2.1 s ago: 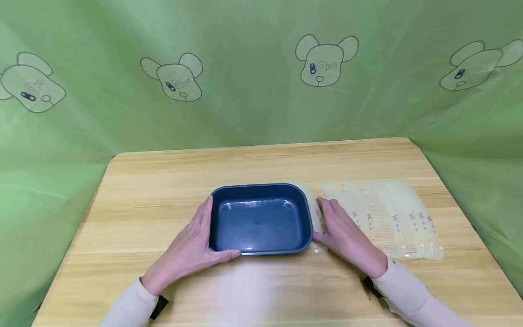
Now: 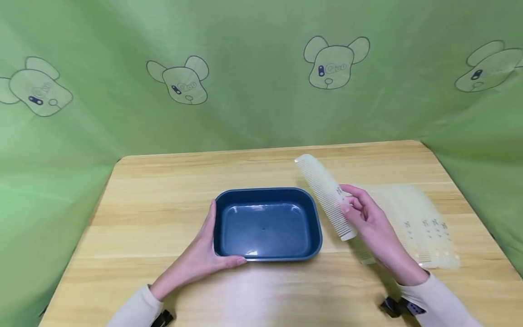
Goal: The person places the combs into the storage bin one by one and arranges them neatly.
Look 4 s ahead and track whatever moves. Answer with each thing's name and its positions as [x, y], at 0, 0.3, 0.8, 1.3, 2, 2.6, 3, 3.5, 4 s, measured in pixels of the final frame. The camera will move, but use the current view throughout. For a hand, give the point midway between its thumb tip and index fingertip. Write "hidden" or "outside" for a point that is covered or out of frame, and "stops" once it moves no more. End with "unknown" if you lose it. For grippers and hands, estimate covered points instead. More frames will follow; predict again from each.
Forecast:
translucent cream comb: [326, 196] [314, 199] [286, 212] [274, 222] [269, 234] [267, 243] stops
right hand: [351, 195] [341, 199] [317, 209] [303, 215] [295, 224] [291, 228] [291, 230] [289, 234] [289, 234]

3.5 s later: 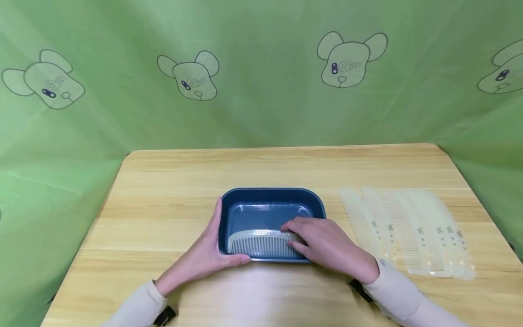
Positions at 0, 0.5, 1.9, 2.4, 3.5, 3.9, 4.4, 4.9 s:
right hand: [296, 235] [296, 235] [324, 226] [339, 221] [365, 227] [370, 223] [375, 218] [375, 214]

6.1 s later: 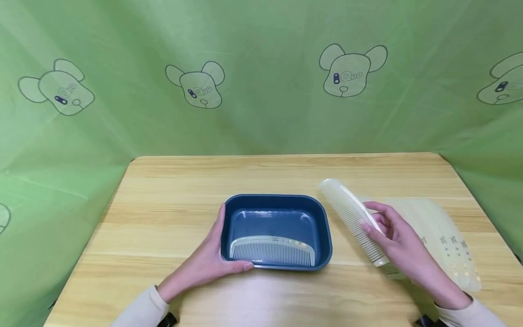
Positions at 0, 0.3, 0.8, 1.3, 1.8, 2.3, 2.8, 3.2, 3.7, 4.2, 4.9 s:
translucent cream comb: [356, 221] [352, 219] [342, 220] [330, 220] [316, 224] [302, 231] [296, 236] [291, 238] [281, 240] [280, 242] [276, 245]
right hand: [375, 213] [372, 214] [363, 217] [356, 218] [345, 220] [332, 225] [325, 229] [321, 231] [312, 232] [310, 232] [303, 235]

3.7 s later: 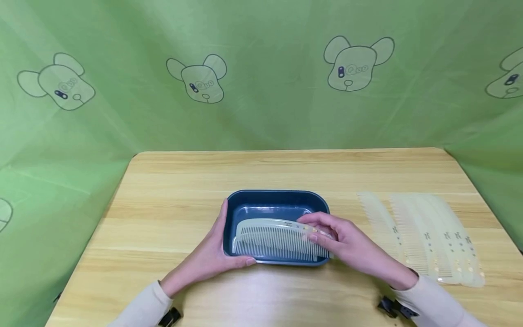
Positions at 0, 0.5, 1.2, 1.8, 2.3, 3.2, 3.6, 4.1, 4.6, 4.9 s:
translucent cream comb: [284, 236] [283, 238] [279, 241] [277, 245] stops
right hand: [315, 228] [313, 228] [306, 231] [302, 234] [301, 236] [299, 238] [296, 238] [295, 239] [298, 234] [306, 230]

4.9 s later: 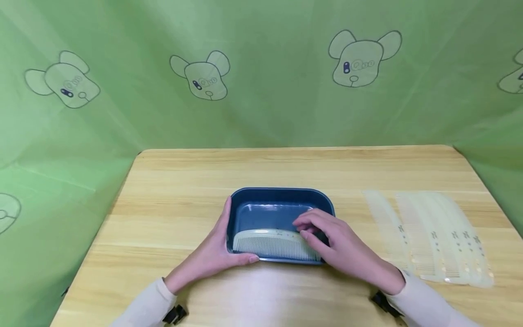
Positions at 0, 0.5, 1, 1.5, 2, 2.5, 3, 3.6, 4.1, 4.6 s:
translucent cream comb: [390, 228] [390, 228] [390, 228] [390, 228] [390, 228] [390, 228] [390, 228] [386, 229] [383, 228] [379, 225]
right hand: [310, 229] [334, 222] [355, 221] [370, 222] [382, 221] [388, 224] [393, 225] [401, 225] [399, 224] [396, 225]

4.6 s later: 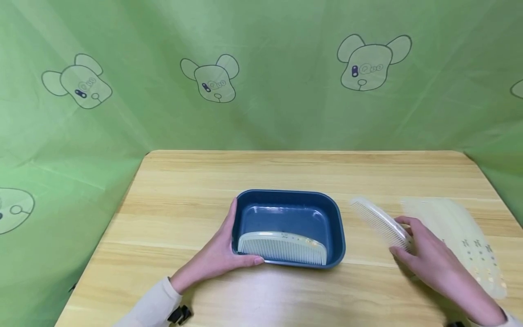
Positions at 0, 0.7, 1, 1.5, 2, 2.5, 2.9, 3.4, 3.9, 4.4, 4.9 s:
translucent cream comb: [387, 230] [382, 233] [375, 231] [374, 224] [370, 222] [364, 222] [349, 223] [337, 230] [329, 232] [322, 233] [314, 233]
right hand: [403, 230] [401, 227] [401, 226] [399, 221] [397, 220] [387, 219] [375, 220] [364, 223] [353, 223] [344, 222] [336, 222]

